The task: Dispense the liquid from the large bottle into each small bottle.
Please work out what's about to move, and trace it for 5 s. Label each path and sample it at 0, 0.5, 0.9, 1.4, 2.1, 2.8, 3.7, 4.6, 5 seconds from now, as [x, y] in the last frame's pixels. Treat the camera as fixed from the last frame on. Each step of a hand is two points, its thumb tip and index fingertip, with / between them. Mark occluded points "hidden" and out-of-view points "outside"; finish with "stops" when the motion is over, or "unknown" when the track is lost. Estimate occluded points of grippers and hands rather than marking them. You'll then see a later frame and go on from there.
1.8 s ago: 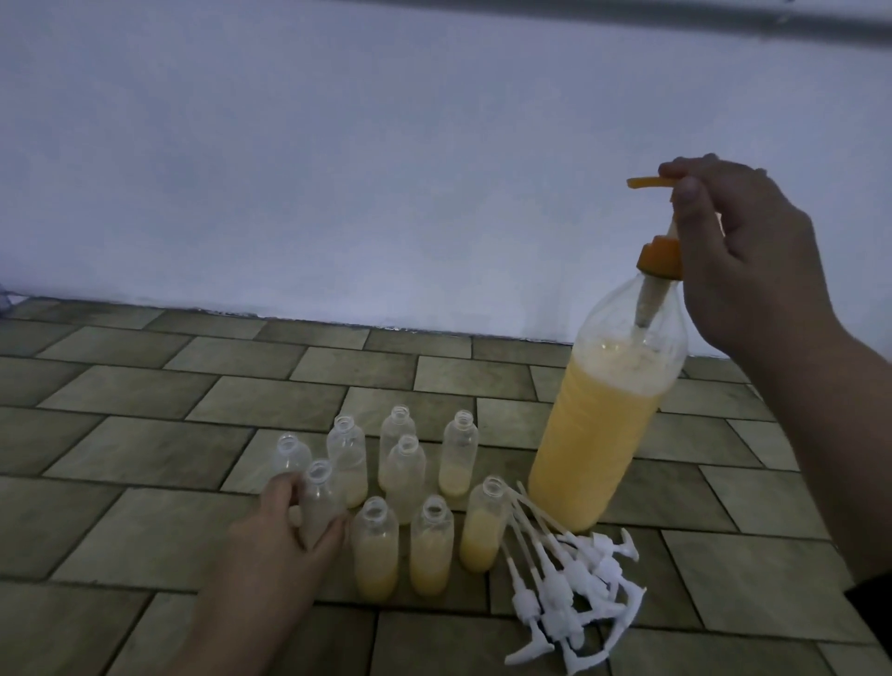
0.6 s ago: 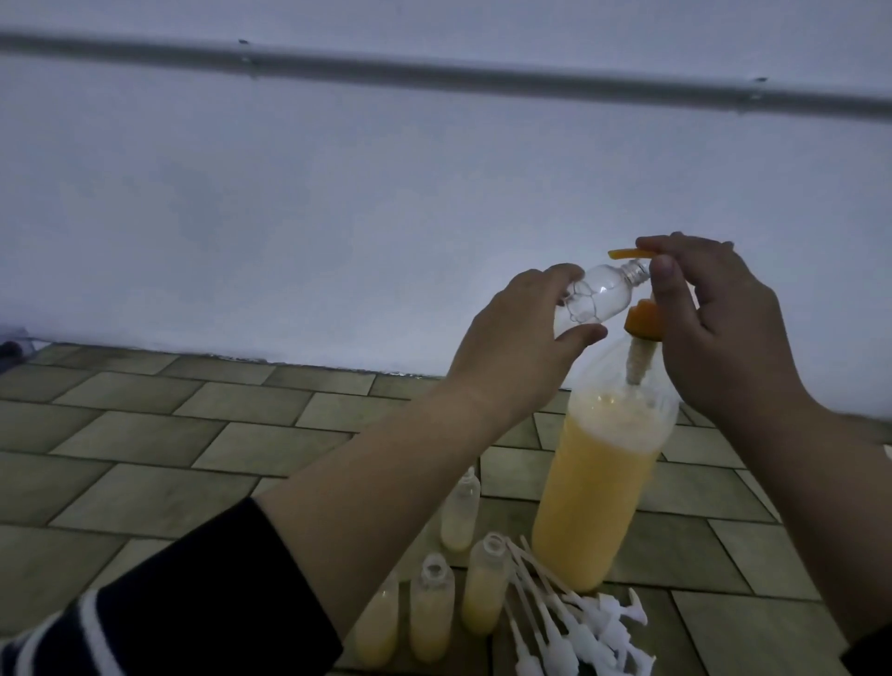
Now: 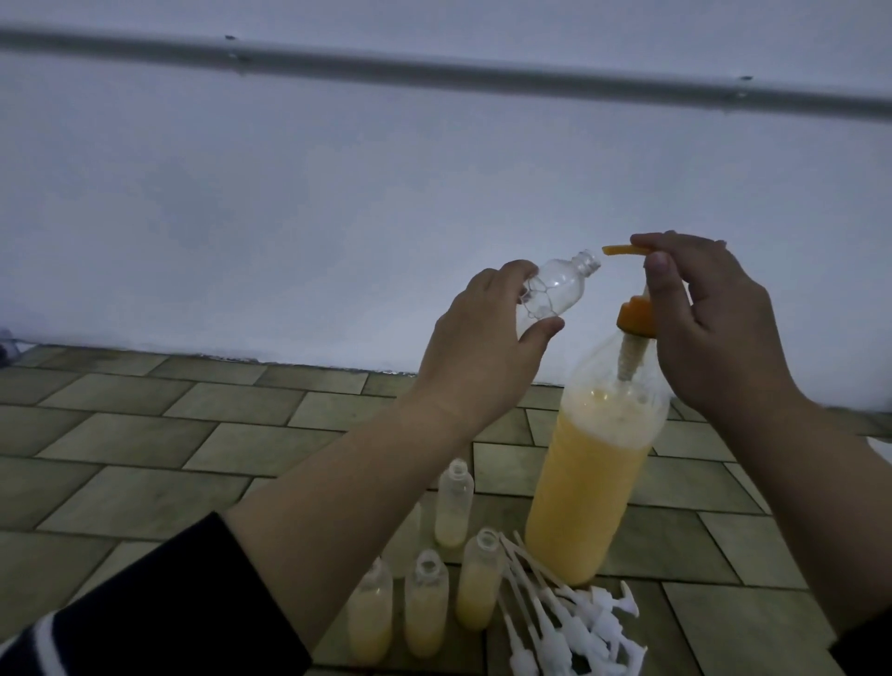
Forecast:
small clear plastic bottle: [549, 291] [573, 283] [584, 271] [582, 271] [580, 297] [586, 270] [582, 288] [585, 299] [593, 294]
orange pump dispenser head: [640, 251] [639, 270] [644, 260] [642, 258] [634, 283] [641, 253] [638, 273] [642, 283] [649, 278]
left hand: [562, 315]/[541, 268] [570, 300]/[571, 239] [577, 285]/[586, 222] [577, 290]/[585, 229] [576, 310]/[584, 251] [581, 284]/[587, 223] [573, 299]/[584, 238] [576, 311]/[587, 251] [582, 308]/[592, 248]
right hand: [664, 250]/[635, 231] [638, 267]/[624, 255] [658, 262]/[640, 248] [658, 260]/[638, 246] [644, 289]/[631, 271] [654, 261]/[636, 247] [672, 270]/[631, 264] [659, 288]/[633, 272] [660, 282]/[646, 265]

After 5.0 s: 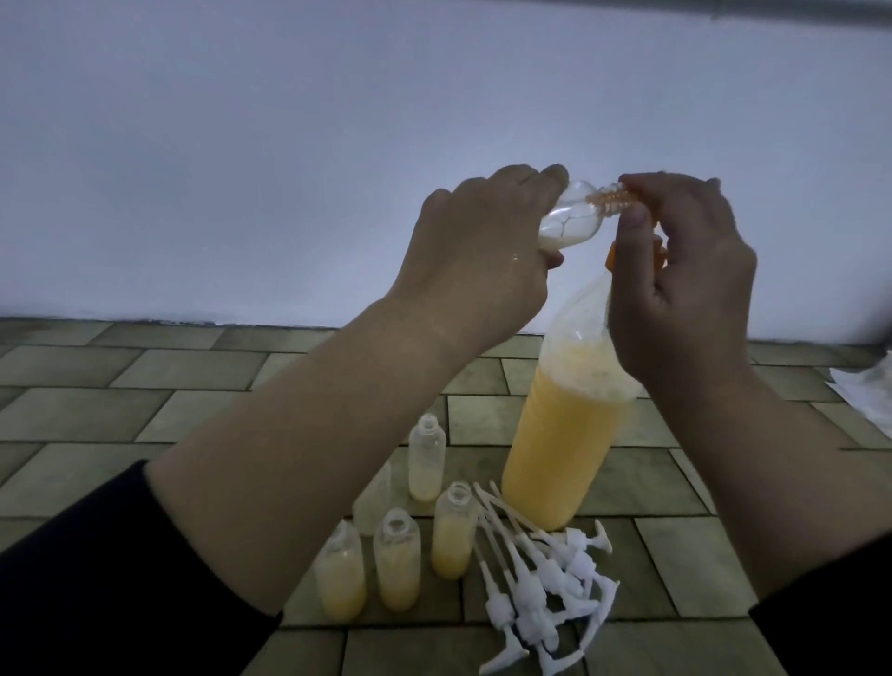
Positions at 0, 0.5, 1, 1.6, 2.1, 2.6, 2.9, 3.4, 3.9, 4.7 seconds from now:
small clear plastic bottle: [563, 217] [566, 218] [563, 225] [401, 267] [255, 575] [271, 578] stops
small clear plastic bottle: hidden hidden hidden [226, 511] [226, 511] [226, 511] [226, 511] [150, 447] [519, 215] [548, 206]
orange pump dispenser head: [627, 199] [630, 199] [626, 205] [619, 172] [608, 171] [608, 171] [610, 170] [613, 168] [621, 167] [616, 186]
left hand: [553, 238]/[563, 167] [556, 239]/[570, 164] [555, 242]/[563, 172] [434, 287]/[403, 250] [292, 564]/[257, 525] [219, 542]/[209, 517] [258, 525]/[214, 453] [184, 425]/[171, 405] [534, 239]/[516, 188] [557, 224]/[544, 171]
right hand: [640, 201]/[624, 186] [664, 196]/[619, 192] [657, 198]/[613, 189] [643, 139]/[616, 144] [627, 157]/[613, 149] [620, 167]/[621, 149] [621, 164]/[620, 145] [626, 167]/[615, 148] [636, 169]/[618, 159] [639, 174]/[608, 177]

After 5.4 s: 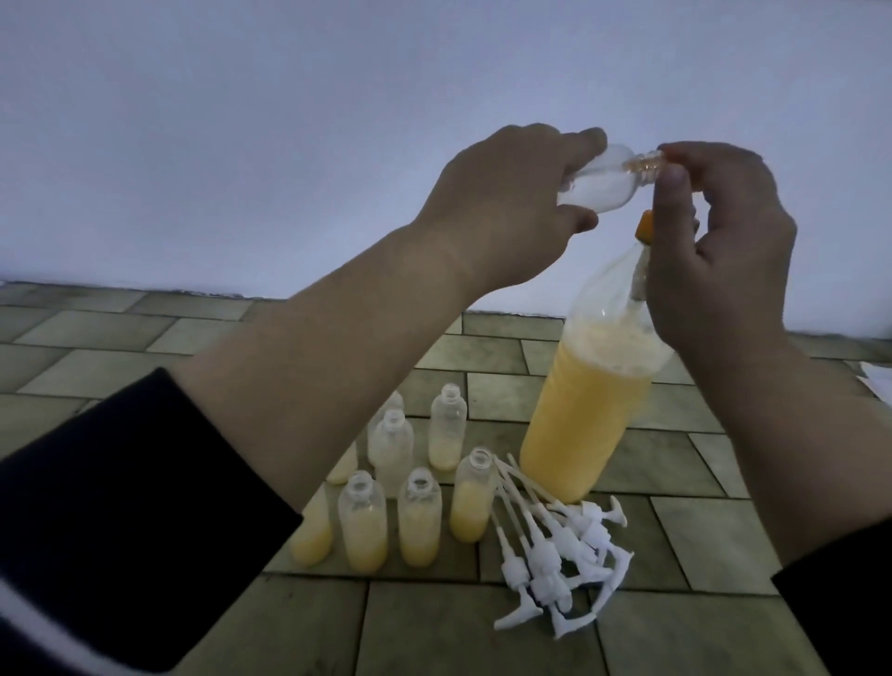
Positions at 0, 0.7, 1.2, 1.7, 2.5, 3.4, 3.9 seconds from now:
small clear plastic bottle: [599, 181] [592, 170] [602, 152] [615, 155] [593, 165] [599, 168] [605, 154]
orange pump dispenser head: [662, 164] [663, 153] [673, 138] [687, 142] [663, 153] [665, 148] [679, 134]
left hand: [595, 199]/[593, 151] [592, 185]/[594, 122] [597, 173]/[600, 116] [607, 174]/[612, 117] [590, 192]/[594, 141] [594, 190]/[596, 138] [610, 183]/[605, 112]
right hand: [684, 162]/[661, 156] [701, 135]/[644, 152] [713, 123]/[663, 139] [724, 138]/[684, 130] [685, 150]/[663, 140] [707, 132]/[652, 142] [716, 135]/[673, 130]

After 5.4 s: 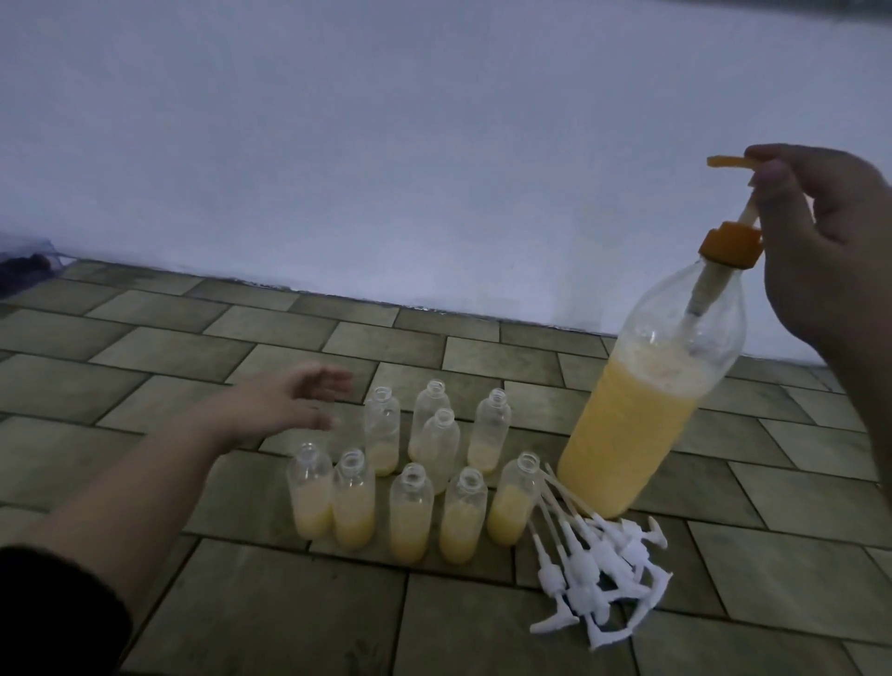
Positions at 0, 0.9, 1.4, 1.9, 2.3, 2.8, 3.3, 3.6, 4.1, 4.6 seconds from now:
small clear plastic bottle: [382, 431] [503, 230] [650, 197] [662, 208] [666, 212] [677, 195] [690, 177] [671, 206] [671, 187] [689, 179]
orange pump dispenser head: [748, 163] [753, 165] [760, 165] [735, 197] [736, 199] [747, 185] [761, 167] [744, 198] [746, 181] [767, 173]
left hand: [334, 430]/[355, 381] [503, 232]/[508, 217] [638, 220]/[639, 172] [649, 230]/[658, 182] [645, 227]/[669, 164] [652, 205]/[687, 123] [659, 192]/[695, 114] [639, 220]/[677, 160] [640, 208]/[681, 139] [646, 190]/[694, 126]
right hand: [779, 157]/[753, 146] [759, 176]/[752, 152] [759, 177]/[751, 152] [759, 189]/[725, 187] [774, 194]/[727, 200] [790, 182]/[738, 182] [788, 171]/[757, 165] [764, 208]/[742, 192] [785, 182]/[745, 170] [811, 168]/[756, 168]

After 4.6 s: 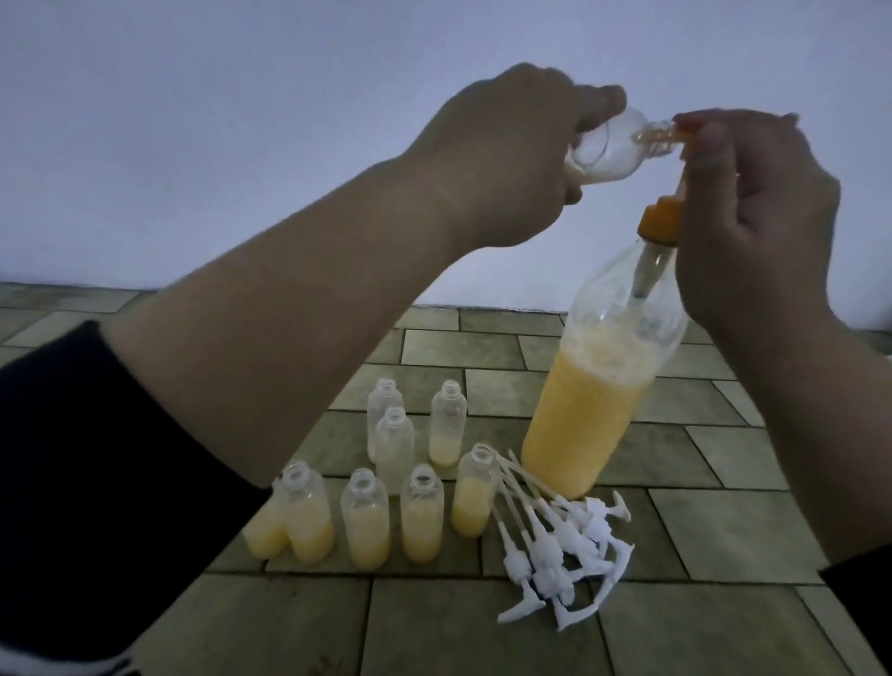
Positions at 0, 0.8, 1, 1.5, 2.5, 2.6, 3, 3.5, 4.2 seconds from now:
small clear plastic bottle: [605, 148] [594, 162] [604, 185] [589, 194] [262, 446] [263, 447] [296, 457] stops
small clear plastic bottle: [383, 404] [383, 404] [383, 404] [383, 404] [383, 404] [383, 404] [383, 404] [376, 395] [565, 181]
orange pump dispenser head: [680, 137] [666, 144] [674, 167] [662, 172] [670, 130] stops
left hand: [566, 163]/[608, 92] [559, 186]/[589, 131] [572, 203]/[602, 146] [566, 213]/[588, 159] [299, 458]/[302, 416] [285, 465]/[304, 411] [358, 399]/[379, 345] [379, 406]/[387, 386] [564, 200]/[552, 175]
right hand: [719, 129]/[672, 132] [704, 130]/[652, 141] [707, 167]/[669, 159] [694, 180]/[656, 160] [703, 100]/[672, 104] [702, 100]/[671, 104] [694, 108]/[666, 108] [694, 115]/[665, 114] [670, 141]/[669, 116]

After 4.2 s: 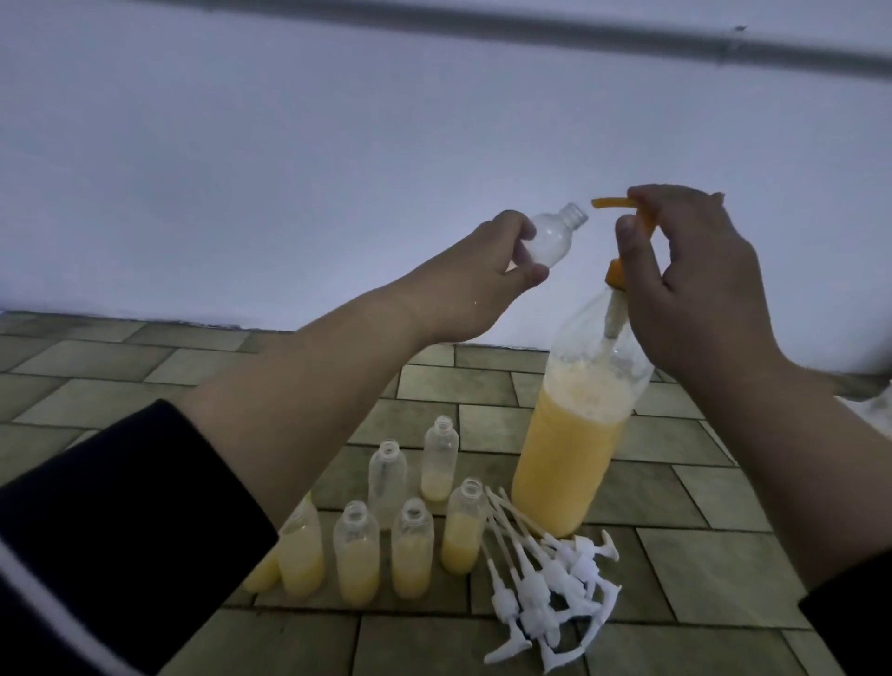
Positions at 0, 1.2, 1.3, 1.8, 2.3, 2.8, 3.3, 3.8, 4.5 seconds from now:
small clear plastic bottle: [545, 241] [579, 230] [571, 247] [570, 247] [571, 237] [583, 221] [582, 226] [586, 230] [569, 242]
orange pump dispenser head: [634, 203] [641, 216] [631, 234] [632, 235] [632, 227] [644, 210] [647, 211] [649, 216] [632, 225]
left hand: [545, 257]/[536, 233] [578, 245]/[576, 202] [570, 265]/[568, 225] [572, 271]/[578, 218] [572, 257]/[575, 206] [583, 237]/[586, 182] [580, 243]/[581, 196] [583, 246]/[582, 196] [569, 260]/[567, 212]
right hand: [634, 212]/[635, 189] [664, 217]/[639, 206] [649, 238]/[628, 224] [650, 240]/[628, 222] [664, 221]/[627, 211] [680, 201]/[639, 191] [692, 198]/[642, 190] [683, 214]/[645, 208] [665, 224]/[633, 210]

